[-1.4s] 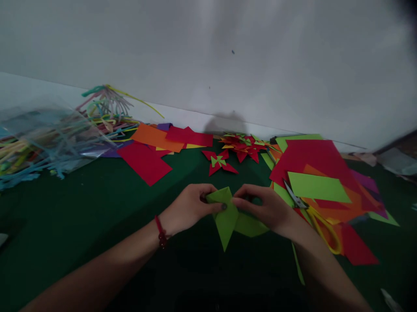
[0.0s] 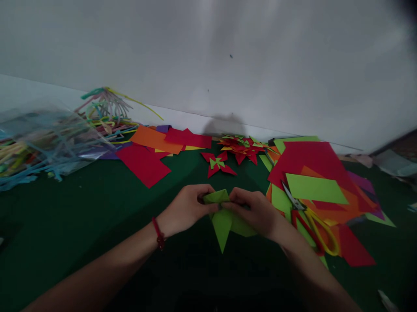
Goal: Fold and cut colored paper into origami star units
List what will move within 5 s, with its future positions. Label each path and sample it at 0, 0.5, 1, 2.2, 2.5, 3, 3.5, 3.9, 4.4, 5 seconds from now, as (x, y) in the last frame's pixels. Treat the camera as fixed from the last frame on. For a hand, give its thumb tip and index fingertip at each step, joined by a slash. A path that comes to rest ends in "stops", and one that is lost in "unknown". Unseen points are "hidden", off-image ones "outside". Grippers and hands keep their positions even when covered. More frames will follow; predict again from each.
folded lime-green origami paper: (224, 215) (223, 205) (222, 189) (224, 205) (223, 209) (226, 188) (219, 188) stops
left hand: (221, 206)/(220, 204) (224, 204)/(226, 195) (212, 178)/(216, 183) (218, 196)/(218, 186) (217, 193)/(217, 197) (221, 206)/(229, 189) (216, 207)/(227, 199) (216, 203)/(221, 201) (217, 191)/(217, 192) (216, 186)/(215, 183)
right hand: (225, 204)/(233, 210) (228, 195)/(231, 200) (232, 195)/(231, 198) (228, 202)/(227, 197) (226, 201)/(225, 202) (231, 185)/(232, 188) (221, 192)/(226, 195) (227, 193)/(222, 185) stops

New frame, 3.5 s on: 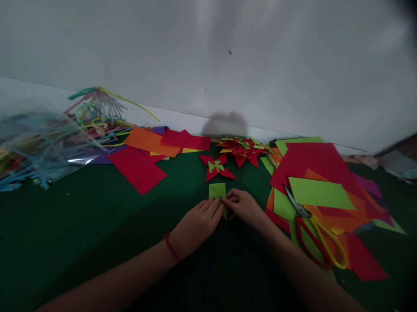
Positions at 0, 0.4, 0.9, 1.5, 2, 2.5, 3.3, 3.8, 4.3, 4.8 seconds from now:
left hand: (215, 217)/(227, 207) (215, 211)/(220, 209) (216, 198)/(216, 199) (215, 192)/(214, 189) (214, 189)/(212, 187) (214, 188)/(212, 184) (213, 193)/(216, 179) (227, 221)/(227, 193) unknown
right hand: (220, 199)/(226, 202) (227, 200)/(221, 191) (227, 200)/(221, 193) (225, 202)/(220, 192) (225, 200)/(220, 193) (226, 201)/(220, 194) (226, 200)/(219, 193) (227, 201)/(220, 196) (227, 199)/(220, 195) (227, 199)/(224, 192)

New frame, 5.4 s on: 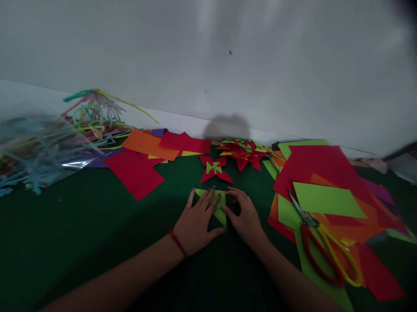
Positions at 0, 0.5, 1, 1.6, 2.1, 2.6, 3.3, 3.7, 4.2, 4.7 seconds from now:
folded lime-green origami paper: (218, 203) (218, 201) (219, 196) (219, 203) (220, 204) (219, 201) (222, 195) (225, 194) (225, 203) (228, 198)
left hand: (226, 230)/(223, 196) (217, 215)/(220, 192) (215, 200)/(205, 177) (217, 199)/(219, 203) (221, 207)/(222, 201) (218, 206)/(217, 200) (208, 195)/(211, 184) (210, 200)/(208, 197) (217, 208)/(218, 208) (215, 204)/(214, 205)
right hand: (227, 206)/(226, 194) (228, 203)/(228, 190) (231, 200)/(235, 184) (222, 208)/(219, 200) (224, 209)/(220, 199) (225, 206)/(223, 205) (230, 199)/(231, 189) (230, 201)/(232, 199) (233, 198)/(228, 205) (230, 201)/(229, 189)

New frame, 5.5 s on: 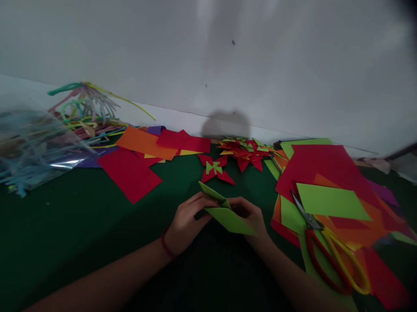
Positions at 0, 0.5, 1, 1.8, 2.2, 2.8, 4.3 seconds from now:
folded lime-green origami paper: (225, 212) (225, 206) (225, 208) (218, 195) (215, 190) (217, 189) (223, 208)
left hand: (213, 213)/(220, 209) (218, 214)/(223, 212) (216, 207)/(216, 208) (211, 195)/(210, 199) (209, 195)/(209, 200) (213, 198)/(214, 199) (216, 202)/(217, 200)
right hand: (225, 210)/(225, 204) (228, 206)/(226, 205) (226, 214)/(223, 206) (229, 204)/(226, 200) stops

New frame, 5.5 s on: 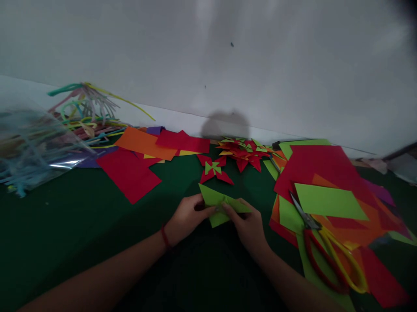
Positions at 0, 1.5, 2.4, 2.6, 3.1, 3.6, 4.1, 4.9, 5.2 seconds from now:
folded lime-green origami paper: (220, 205) (217, 223) (222, 215) (222, 215) (217, 195) (221, 200) (221, 213) (223, 213) (225, 212)
left hand: (219, 207)/(221, 200) (218, 222)/(220, 218) (223, 215)/(222, 215) (222, 214)/(221, 215) (217, 200)/(215, 199) (218, 206)/(218, 194) (217, 236)/(229, 222) (217, 223)/(220, 222) (219, 223)/(223, 222)
right hand: (225, 206)/(229, 213) (232, 203)/(226, 212) (224, 207)/(229, 216) (226, 207)/(227, 214) (228, 213)/(218, 205) (234, 210)/(232, 201) (237, 230)/(224, 225) (238, 217)/(234, 213) (236, 205)/(232, 198)

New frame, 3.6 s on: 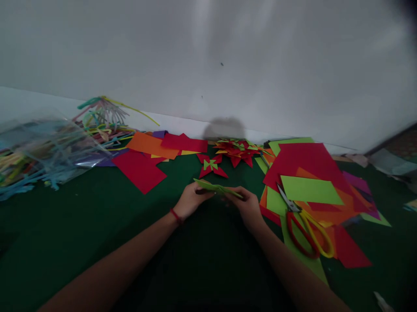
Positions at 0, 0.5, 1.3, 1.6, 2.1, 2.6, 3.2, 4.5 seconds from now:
folded lime-green origami paper: (217, 188) (217, 199) (219, 199) (220, 198) (221, 186) (215, 172) (220, 177) (215, 187)
left hand: (214, 192)/(214, 184) (214, 216)/(223, 205) (214, 207)/(217, 207) (215, 206)/(218, 205) (211, 194)/(222, 186) (221, 171)/(225, 173) (219, 177)/(218, 175) (219, 189)/(222, 188)
right hand: (226, 195)/(226, 189) (230, 211)/(220, 208) (231, 201)/(228, 199) (229, 192)/(227, 188) (231, 182)/(229, 180) (229, 189)/(220, 186) (232, 178)/(230, 176) (225, 191)/(226, 190)

